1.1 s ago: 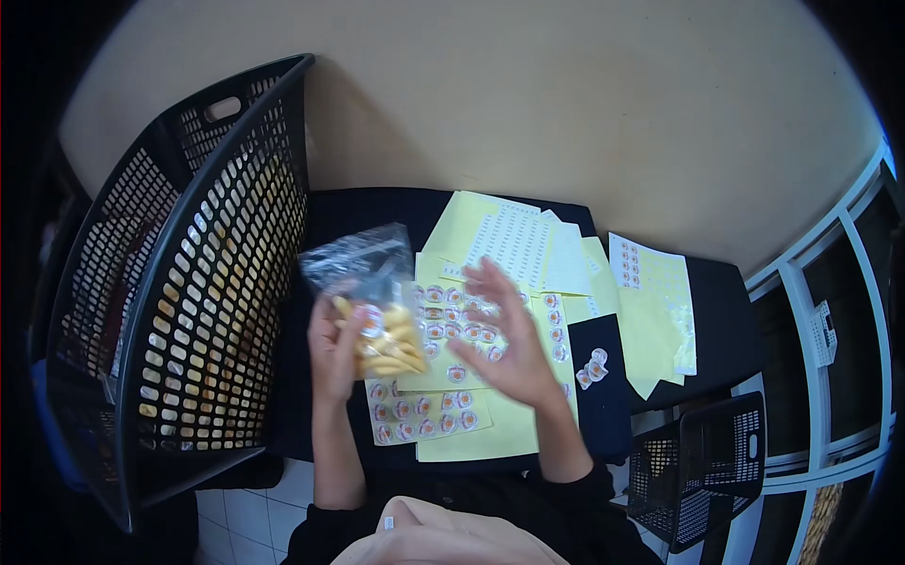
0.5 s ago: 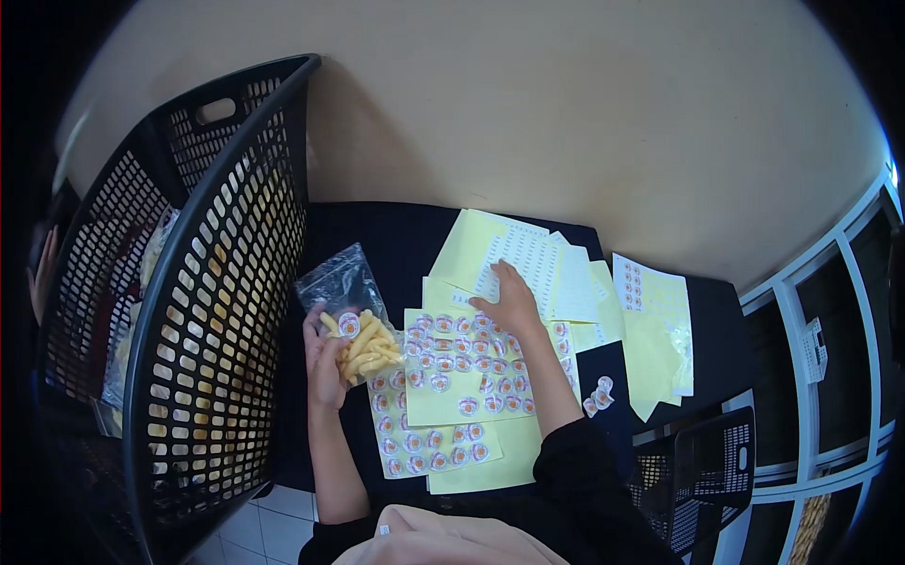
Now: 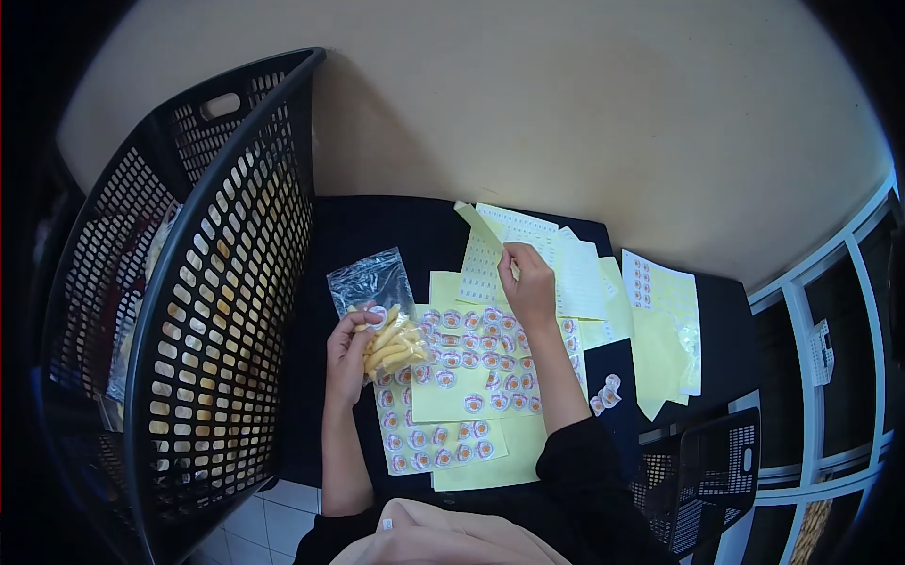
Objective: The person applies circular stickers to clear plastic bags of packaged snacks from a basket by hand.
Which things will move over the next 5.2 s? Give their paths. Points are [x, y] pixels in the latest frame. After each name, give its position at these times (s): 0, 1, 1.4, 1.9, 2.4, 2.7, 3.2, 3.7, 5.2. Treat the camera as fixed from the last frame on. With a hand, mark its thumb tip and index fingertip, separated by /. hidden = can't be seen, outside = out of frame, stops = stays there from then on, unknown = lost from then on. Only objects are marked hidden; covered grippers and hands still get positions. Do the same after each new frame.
clear plastic bag of yellow snacks: [379, 316] [397, 279] [400, 296] [400, 312] [334, 286] [331, 351] [403, 353] [480, 372] [467, 372]
yellow backing sheet with small white labels: [488, 254] [432, 372] [429, 386] [433, 398] [420, 360] [493, 257] [469, 279] stops
small white rectangular label: hidden hidden hidden [447, 380] [485, 338] [505, 315] [531, 284] [475, 334] hidden
left hand: [368, 329]/[378, 321] [392, 402]/[417, 361] [399, 439]/[424, 378] [399, 453]/[422, 387] [344, 411]/[356, 356] [327, 374]/[271, 331] [410, 379]/[368, 315] [485, 391]/[464, 332] [435, 362]/[433, 363]
right hand: [504, 258]/[506, 251] [466, 363]/[467, 327] [455, 377]/[455, 343] [459, 387]/[463, 378] [526, 339]/[557, 282] [560, 298]/[601, 278] [541, 294]/[537, 289] [490, 340]/[491, 337] [504, 351]/[537, 294]

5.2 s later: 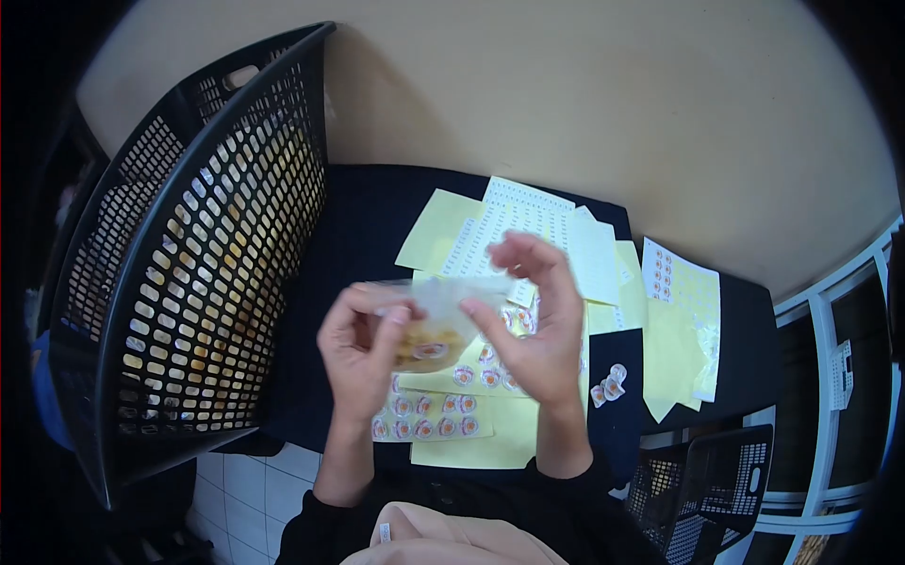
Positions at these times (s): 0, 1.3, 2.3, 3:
clear plastic bag of yellow snacks: [431, 325] [341, 318] [429, 313] [473, 357]
small white rectangular label: hidden hidden [404, 266] [472, 321]
round pink and orange sticker: [464, 376] [462, 366] [425, 351] [606, 302]
left hand: [397, 309]/[396, 311] [329, 257]/[335, 256] [381, 273]/[408, 272] [457, 374]/[468, 310]
right hand: [474, 305]/[512, 244] [469, 375]/[473, 373] [427, 357]/[430, 352] [522, 358]/[603, 319]

